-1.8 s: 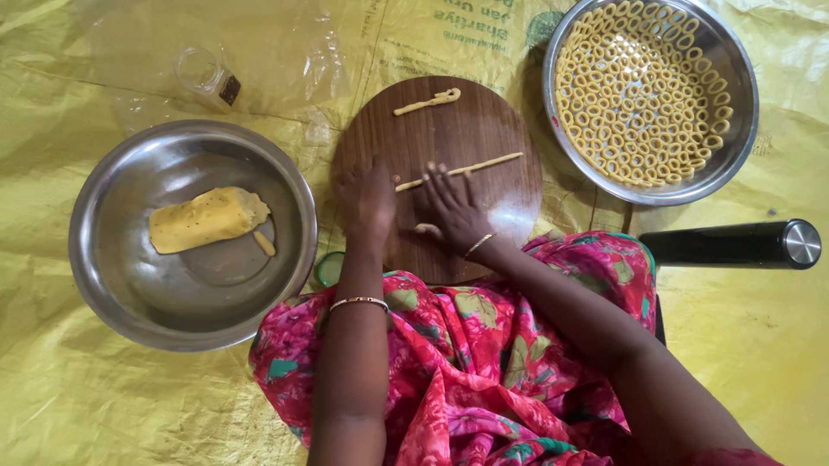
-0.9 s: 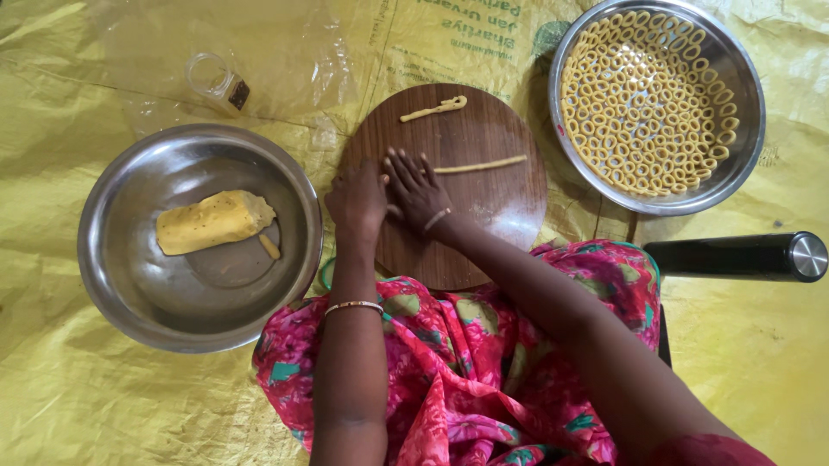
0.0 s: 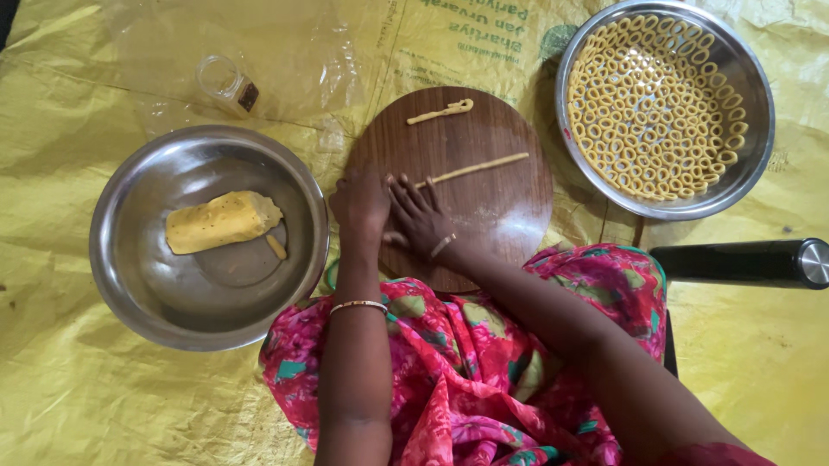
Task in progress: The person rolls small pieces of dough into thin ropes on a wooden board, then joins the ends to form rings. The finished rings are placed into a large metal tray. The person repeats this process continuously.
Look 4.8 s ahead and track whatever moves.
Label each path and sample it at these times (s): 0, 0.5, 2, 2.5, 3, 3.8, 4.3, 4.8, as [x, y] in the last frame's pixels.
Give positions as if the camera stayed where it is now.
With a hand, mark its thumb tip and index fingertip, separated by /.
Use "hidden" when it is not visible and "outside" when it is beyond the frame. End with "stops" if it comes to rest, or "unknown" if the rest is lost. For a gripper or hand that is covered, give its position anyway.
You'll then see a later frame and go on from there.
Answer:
right hand: [385, 237]/[389, 189] [382, 224]/[384, 181] [395, 218]/[387, 184] [378, 211]/[380, 169] [381, 200]/[384, 157] [389, 244]/[398, 197] [390, 199]/[396, 155] [394, 204]/[403, 160]

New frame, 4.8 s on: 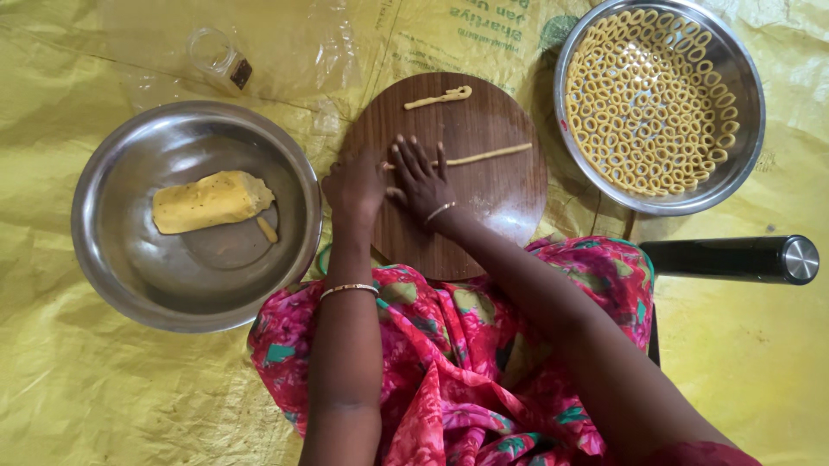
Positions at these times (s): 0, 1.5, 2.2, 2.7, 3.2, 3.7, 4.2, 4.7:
long thin yellow dough rope: [446, 163] [444, 179] [447, 177] [447, 175] [442, 169] [437, 168] [440, 178] [437, 179]
left hand: [384, 165]/[368, 159] [382, 166]/[370, 165] [386, 180]/[388, 167] [390, 180]/[393, 171] [374, 171]/[374, 169] [368, 185]/[358, 174] [364, 165]/[363, 165] [369, 160]/[369, 161]
right hand: [388, 190]/[397, 146] [404, 220]/[420, 173] [472, 177]/[467, 162] [468, 185]/[466, 172] [455, 179]/[451, 152] [414, 209]/[418, 167] [414, 225]/[424, 180] [414, 226]/[425, 181]

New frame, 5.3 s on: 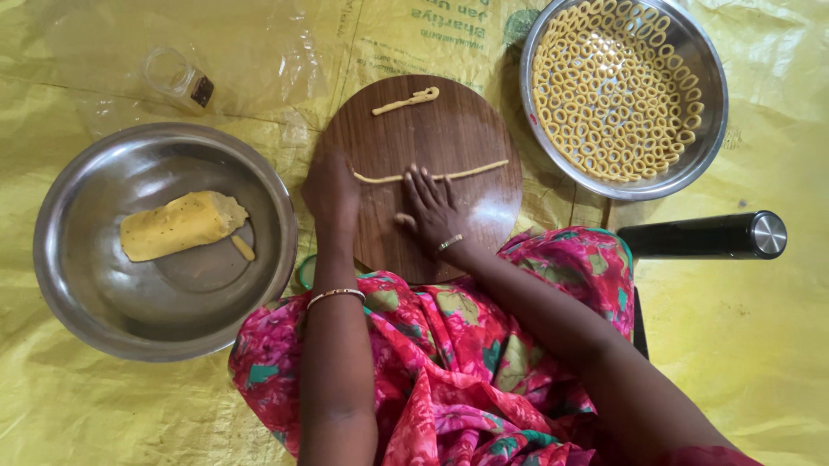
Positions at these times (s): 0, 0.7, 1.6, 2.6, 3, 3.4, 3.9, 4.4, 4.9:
long thin yellow dough rope: [417, 177] [416, 167] [425, 161] [427, 165] [401, 171] [398, 160] [400, 163] stops
left hand: [340, 163]/[343, 162] [348, 162]/[344, 161] [355, 157]/[351, 152] [355, 151]/[354, 146] [325, 152]/[321, 151] [328, 153]/[323, 150] [330, 148]/[326, 145] stops
right hand: [398, 213]/[411, 170] [398, 189]/[421, 147] [410, 183]/[437, 140] [461, 168]/[463, 160] [435, 167]/[431, 161] [401, 176]/[412, 136] [406, 176]/[419, 136] [414, 173]/[429, 134] [422, 174]/[437, 138]

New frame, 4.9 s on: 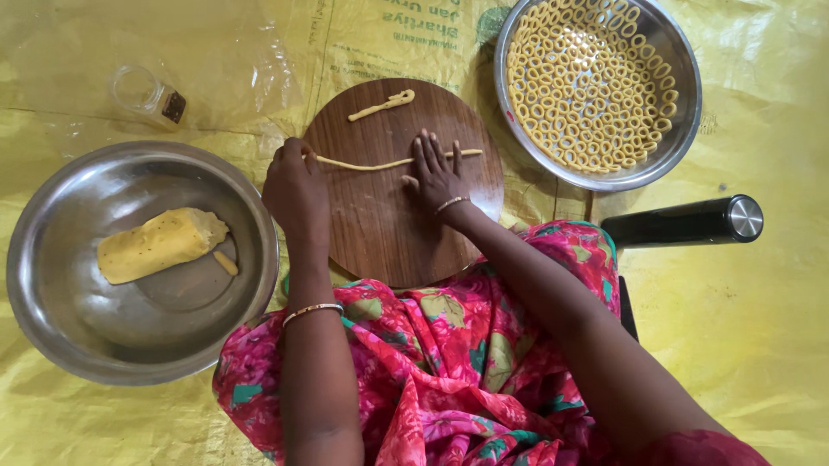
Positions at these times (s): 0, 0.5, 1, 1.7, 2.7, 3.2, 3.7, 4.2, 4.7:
long thin yellow dough rope: [387, 166] [391, 165] [394, 163] [393, 172] [363, 177] [363, 164] [370, 167] [377, 163] [381, 165]
left hand: [309, 153]/[304, 151] [310, 153]/[305, 151] [312, 153]/[306, 152] [310, 151]/[306, 148] [276, 155]/[272, 150] [282, 147]/[277, 143] [291, 148]/[288, 143] [300, 148]/[295, 143] [304, 147]/[300, 143]
right hand: [405, 177]/[419, 139] [413, 178]/[429, 141] [421, 172]/[443, 134] [434, 200]/[450, 161] [419, 171]/[403, 161] [405, 173]/[414, 137] [411, 166]/[426, 131] [416, 167]/[439, 129] [420, 176]/[448, 138]

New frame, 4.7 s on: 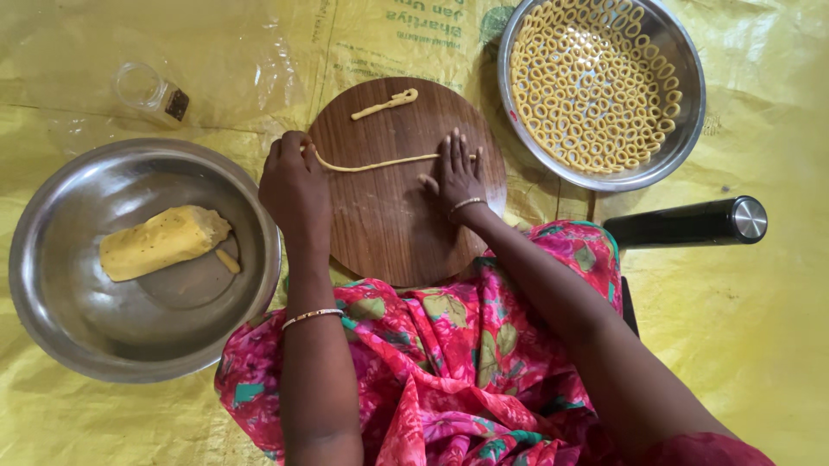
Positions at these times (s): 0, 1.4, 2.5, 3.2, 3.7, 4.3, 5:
long thin yellow dough rope: [383, 163] [391, 164] [393, 164] [389, 165] [354, 180] [362, 175] [338, 195]
left hand: [309, 145]/[305, 140] [318, 148]/[313, 143] [314, 145]/[310, 142] [315, 137]/[309, 131] [264, 143]/[256, 138] [278, 138]/[271, 134] [407, 157]/[402, 155]
right hand: [422, 175]/[449, 136] [447, 172]/[479, 137] [486, 175]/[485, 150] [488, 171]/[489, 166] [460, 160]/[452, 152] [429, 191]/[447, 149] [410, 179]/[406, 155]

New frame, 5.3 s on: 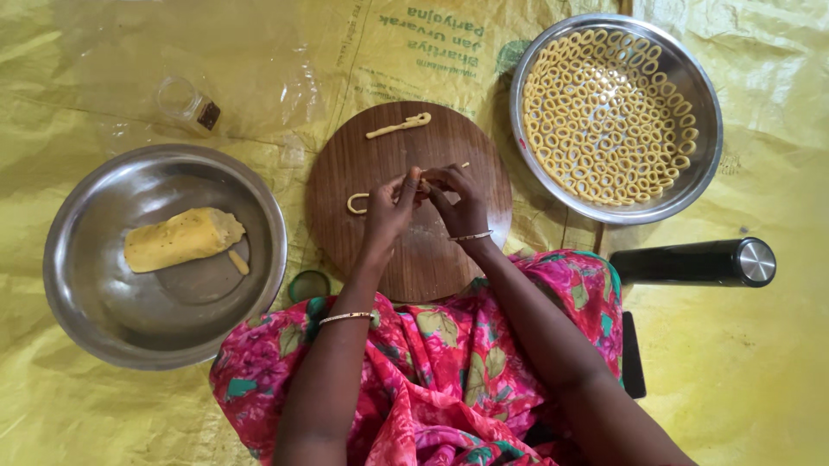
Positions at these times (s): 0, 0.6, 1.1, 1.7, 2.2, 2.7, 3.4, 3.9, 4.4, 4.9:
long thin yellow dough rope: [355, 211] [358, 201] [445, 176] [435, 183] [413, 196] [411, 201] [410, 203] [387, 227] [384, 230] [413, 191]
small yellow dough ring: hidden [414, 200] [425, 188] [423, 190] [415, 191] [410, 181] [418, 187] [417, 189] [417, 189] [411, 216]
left hand: [415, 171]/[426, 177] [401, 188]/[401, 187] [419, 179]/[417, 168] [421, 186]/[422, 180] [422, 186]/[417, 178] [406, 173]/[406, 167] [413, 181]/[412, 176] [410, 184]/[409, 173] [408, 183]/[408, 172] [409, 212]/[411, 210]
right hand: [426, 190]/[427, 174] [434, 200]/[429, 197] [438, 187]/[439, 178] [432, 189]/[432, 177] [426, 194]/[428, 181] [427, 187]/[423, 178] [427, 186]/[427, 179] [427, 186]/[426, 179] [427, 186]/[425, 180] [440, 172]/[442, 153]

